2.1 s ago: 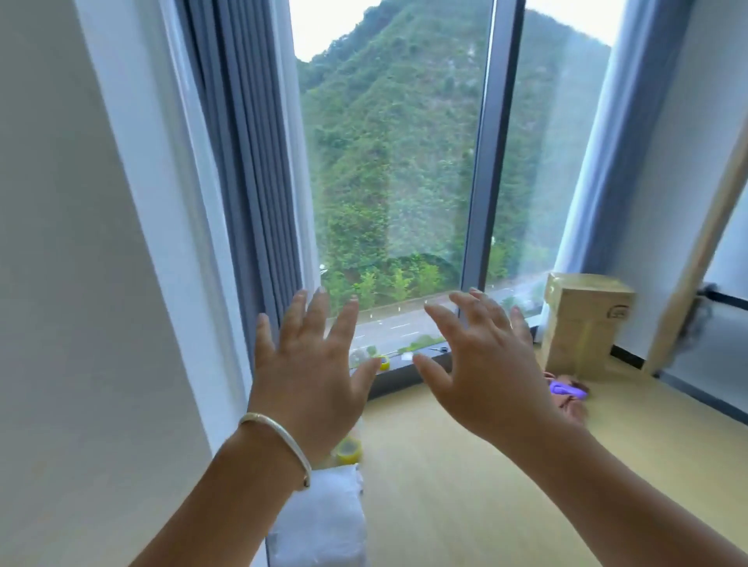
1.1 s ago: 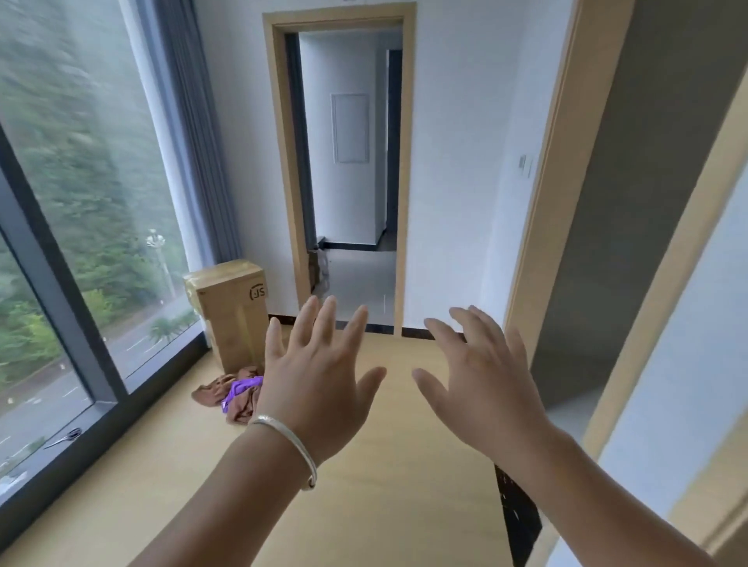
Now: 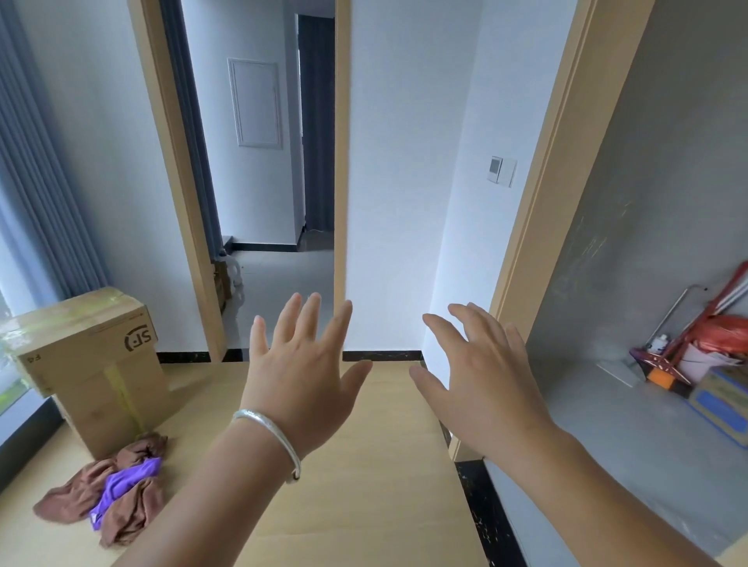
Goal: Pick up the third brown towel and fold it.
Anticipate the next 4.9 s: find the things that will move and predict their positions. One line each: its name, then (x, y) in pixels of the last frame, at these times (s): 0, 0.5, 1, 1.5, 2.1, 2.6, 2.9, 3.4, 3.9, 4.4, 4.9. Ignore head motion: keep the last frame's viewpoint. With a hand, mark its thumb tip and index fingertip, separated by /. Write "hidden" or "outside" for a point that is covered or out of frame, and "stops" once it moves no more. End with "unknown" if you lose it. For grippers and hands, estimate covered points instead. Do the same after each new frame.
brown towel: (130, 514) (130, 514) (130, 514) (130, 514) (130, 514) (130, 514) (130, 514) (130, 514) (130, 514) (131, 508) (92, 536)
left hand: (371, 354)/(347, 291) (387, 246)/(372, 210) (379, 218)/(367, 192) (324, 187)/(313, 168) (224, 201)/(201, 186) (177, 235)/(145, 226) (134, 274)/(100, 274) (112, 400)/(85, 415) (150, 497)/(136, 516) (145, 513)/(144, 517) (100, 543)/(99, 548)
right hand: (414, 364)/(426, 314) (413, 248)/(417, 222) (399, 221)/(403, 202) (341, 188)/(343, 174) (240, 199)/(231, 188) (187, 223)/(168, 215) (151, 254)/(129, 249) (128, 373)/(110, 377) (137, 481)/(128, 482) (121, 488)/(119, 490) (69, 494)/(73, 491)

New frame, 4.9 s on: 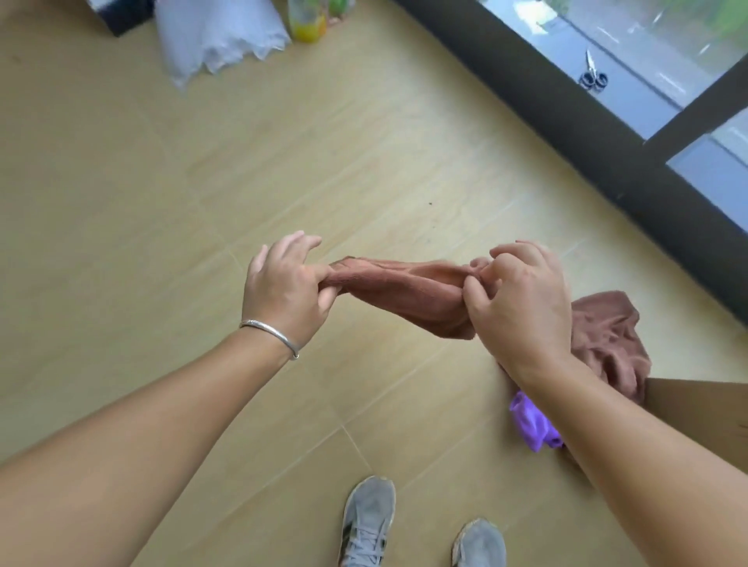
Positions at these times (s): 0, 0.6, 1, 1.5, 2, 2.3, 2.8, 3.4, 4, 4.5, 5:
brown towel: (409, 295) (375, 386) (375, 386) (375, 380) (372, 383) (374, 383) (371, 375) (358, 354) (362, 357) (361, 358) (327, 428)
left hand: (333, 285)/(330, 281) (332, 452)/(323, 432) (324, 373)/(317, 358) (309, 348)/(302, 344) (301, 350)/(301, 351) (293, 348)/(294, 350) (294, 337)/(287, 326) (337, 363)/(321, 335) (344, 430)/(338, 399) (333, 425)/(335, 417) (236, 436)/(244, 435)
right hand: (475, 280)/(477, 289) (449, 420)/(455, 413) (414, 353)/(414, 343) (394, 305)/(391, 298) (399, 313)/(396, 311) (400, 311)/(400, 307) (398, 298)/(391, 288) (377, 356)/(375, 327) (411, 407)/(397, 383) (425, 389)/(424, 386) (405, 372)/(408, 370)

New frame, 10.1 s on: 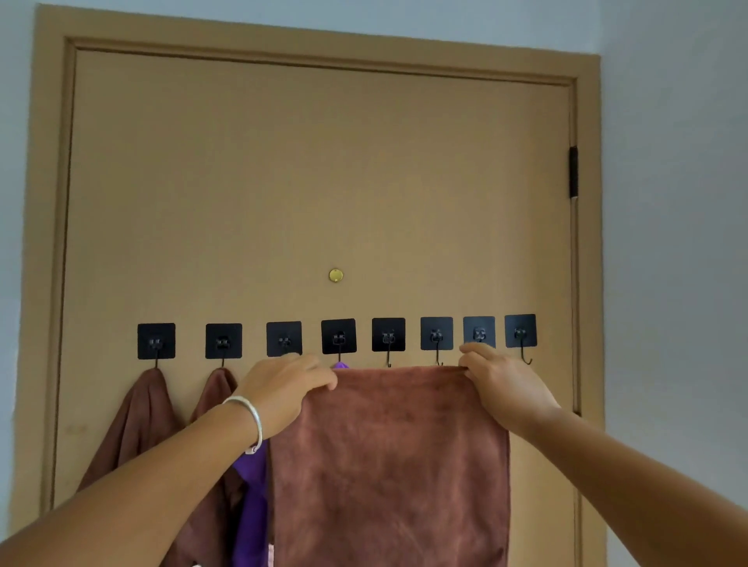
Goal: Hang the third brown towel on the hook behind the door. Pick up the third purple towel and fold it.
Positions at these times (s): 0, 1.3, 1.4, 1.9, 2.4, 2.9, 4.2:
brown towel: (390, 474) (397, 451) (397, 447) (400, 438) (414, 449) hidden hidden
left hand: (292, 382)/(333, 383) (368, 403)/(369, 403) (370, 411)/(367, 411) (356, 414)/(352, 412) (531, 397)/(518, 346) outside unknown
right hand: (473, 367)/(461, 366) (404, 393)/(394, 387) (404, 395)/(393, 383) (431, 403)/(420, 400) (546, 397)/(553, 363) outside unknown

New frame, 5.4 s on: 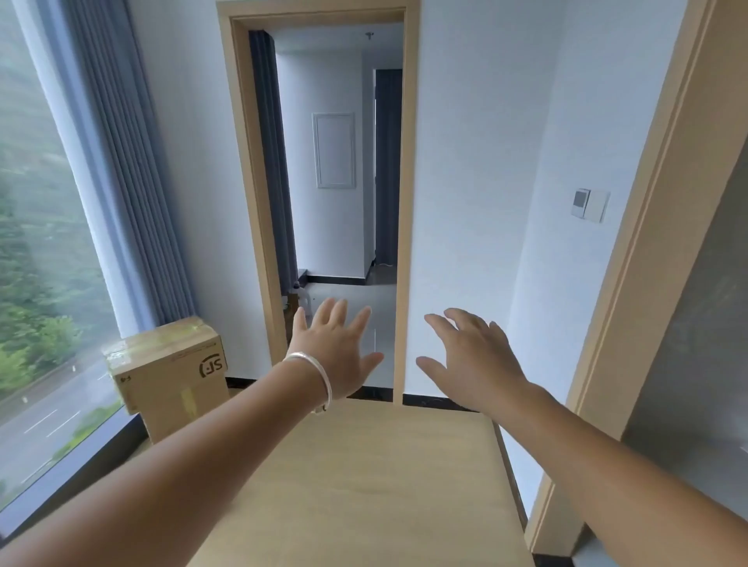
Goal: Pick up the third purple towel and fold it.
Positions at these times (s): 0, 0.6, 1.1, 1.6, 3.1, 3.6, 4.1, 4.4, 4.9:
purple towel: (194, 516) (194, 516) (194, 516) (194, 516) (194, 516) (194, 516) (189, 509) (158, 499) (103, 494)
left hand: (382, 349)/(370, 300) (372, 282)/(362, 261) (321, 254)/(311, 240) (232, 283)/(216, 276) (158, 511)/(150, 519) (164, 552)/(157, 559) (152, 545)/(151, 547) (134, 518)/(134, 520) (87, 522)/(87, 524)
right hand: (421, 351)/(428, 310) (396, 280)/(401, 260) (339, 256)/(342, 243) (256, 270)/(252, 260) (167, 480)/(160, 484) (151, 549)/(146, 556) (152, 539)/(148, 545) (134, 510)/(132, 514) (86, 496)/(83, 505)

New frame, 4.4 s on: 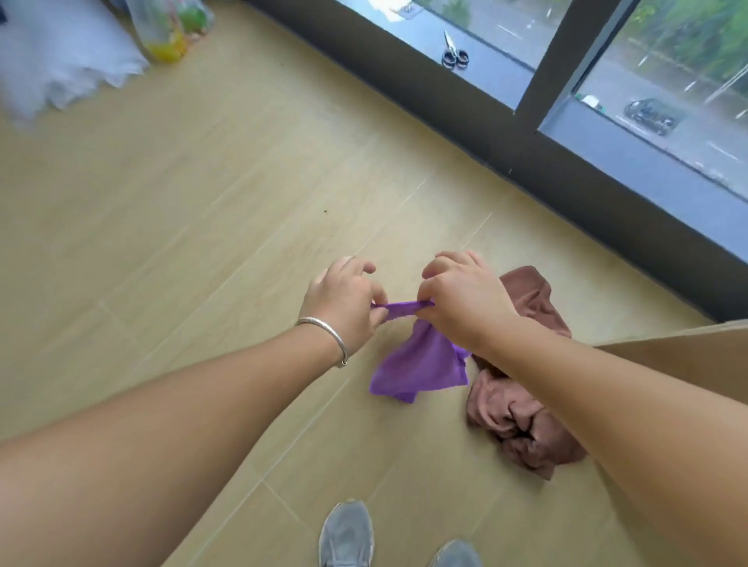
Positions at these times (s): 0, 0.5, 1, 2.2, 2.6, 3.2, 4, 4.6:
purple towel: (421, 357) (58, 148) outside outside outside hidden outside (251, 518)
left hand: (388, 304)/(388, 303) (103, 150)/(124, 154) outside outside outside unknown
right hand: (412, 304)/(414, 299) (145, 95)/(160, 111) outside outside outside outside outside (310, 425)/(314, 427)

